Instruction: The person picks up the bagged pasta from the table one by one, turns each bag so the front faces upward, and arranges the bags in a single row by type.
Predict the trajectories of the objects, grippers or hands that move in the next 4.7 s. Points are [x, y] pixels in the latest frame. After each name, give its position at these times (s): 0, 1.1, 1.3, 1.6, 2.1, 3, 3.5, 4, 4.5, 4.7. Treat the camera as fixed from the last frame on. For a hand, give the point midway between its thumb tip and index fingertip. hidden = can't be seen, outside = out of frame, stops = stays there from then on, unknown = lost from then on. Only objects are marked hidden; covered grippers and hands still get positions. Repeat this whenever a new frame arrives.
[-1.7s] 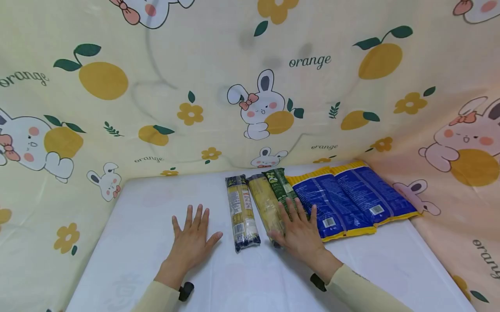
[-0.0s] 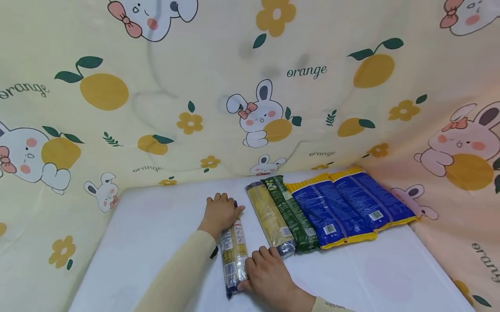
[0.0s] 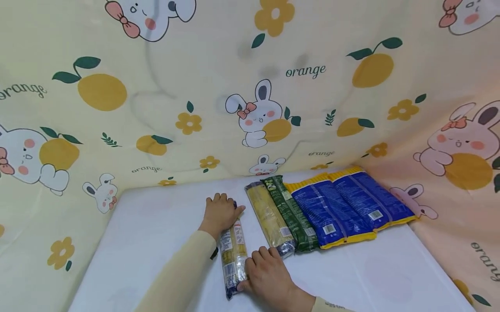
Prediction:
clear spaghetti bag with dark ends: [233, 248] [238, 228] [245, 222] [247, 222] [241, 224] [236, 235] [239, 242] [236, 238] [182, 233] [159, 238]
left hand: [241, 205] [239, 184] [245, 178] [246, 177] [239, 184] [234, 192] [241, 206] [254, 240] [194, 233] [172, 237]
right hand: [251, 279] [256, 266] [261, 259] [261, 258] [260, 257] [250, 266] [260, 251] [272, 222] stops

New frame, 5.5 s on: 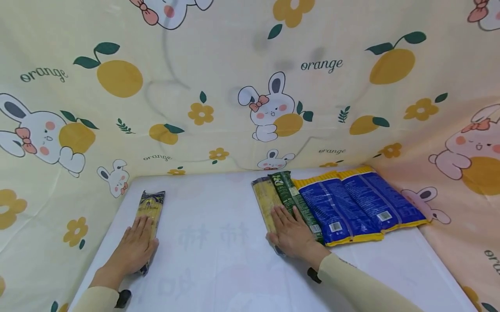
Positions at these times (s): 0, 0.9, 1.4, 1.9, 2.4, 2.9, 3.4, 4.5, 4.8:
La Sicilia spaghetti bag with navy label: [270, 212] [262, 244] [266, 245] [264, 241] [264, 228] [278, 215] [277, 214] [259, 225] [251, 231]
left hand: [159, 228] [256, 200] [264, 205] [263, 200] [266, 186] [279, 174] [270, 172] [251, 182] [249, 185]
right hand: [274, 222] [272, 257] [286, 276] [285, 273] [282, 261] [290, 245] [288, 248] [276, 249] [266, 255]

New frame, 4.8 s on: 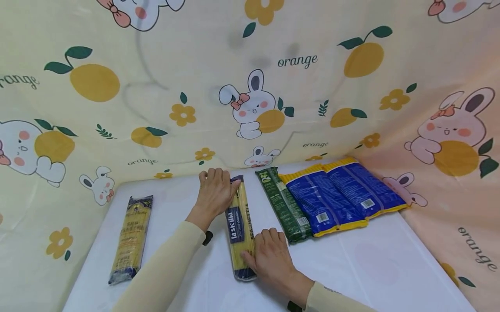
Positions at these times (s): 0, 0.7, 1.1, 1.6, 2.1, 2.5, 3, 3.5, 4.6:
La Sicilia spaghetti bag with navy label: [240, 228] [240, 234] [238, 232] [208, 231] [163, 230] [158, 231] stops
green Olivoila spaghetti bag: [284, 204] [284, 204] [284, 204] [284, 204] [284, 204] [275, 206] [274, 209] [271, 225] [271, 234]
left hand: [236, 183] [243, 201] [260, 230] [220, 229] [173, 230] [171, 230] [170, 230] [174, 233] [254, 197]
right hand: [255, 251] [269, 234] [286, 208] unknown

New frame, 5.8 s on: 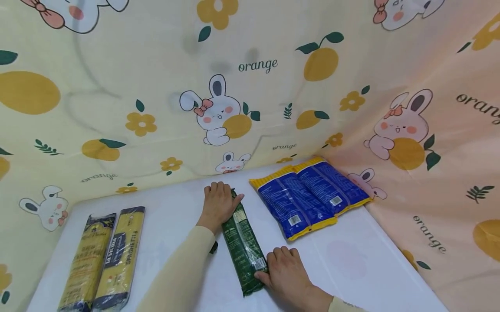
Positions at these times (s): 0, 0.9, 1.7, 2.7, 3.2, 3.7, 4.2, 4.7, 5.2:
green Olivoila spaghetti bag: [243, 242] [240, 217] [233, 227] [220, 233] [211, 238] [214, 238] [201, 235] [164, 242] hidden
left hand: [238, 194] [226, 171] [218, 180] [199, 187] [196, 191] [238, 228] [222, 238] [188, 244] unknown
right hand: [268, 269] [262, 250] [256, 248] [240, 255] [229, 254] [273, 215] [285, 200] unknown

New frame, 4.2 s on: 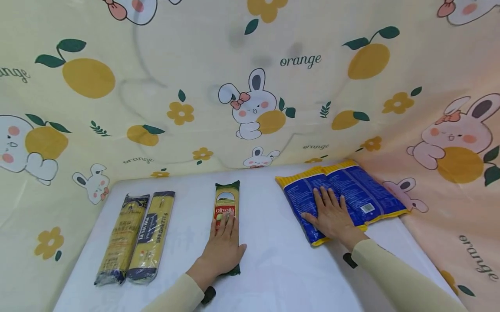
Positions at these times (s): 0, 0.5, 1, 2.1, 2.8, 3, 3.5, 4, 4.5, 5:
green Olivoila spaghetti bag: [227, 226] [193, 228] hidden [189, 227] stops
blue pasta bag with yellow edges: [319, 205] hidden hidden [292, 220] [275, 228] [275, 229] [273, 229] [271, 229] hidden hidden
left hand: [246, 231] [213, 233] unknown

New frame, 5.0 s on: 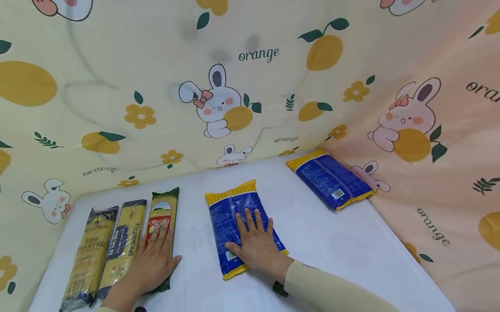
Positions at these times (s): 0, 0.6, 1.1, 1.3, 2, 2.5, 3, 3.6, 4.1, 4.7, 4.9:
blue pasta bag with yellow edges: hidden [240, 229] [243, 229] [245, 230] [245, 231] [249, 220] [248, 217] [244, 217] [228, 212] [214, 229] [217, 234]
left hand: [182, 244] [196, 217] [249, 185] [255, 183] [256, 189] [243, 172] [229, 174] [227, 172] [211, 176] [195, 196] [191, 202]

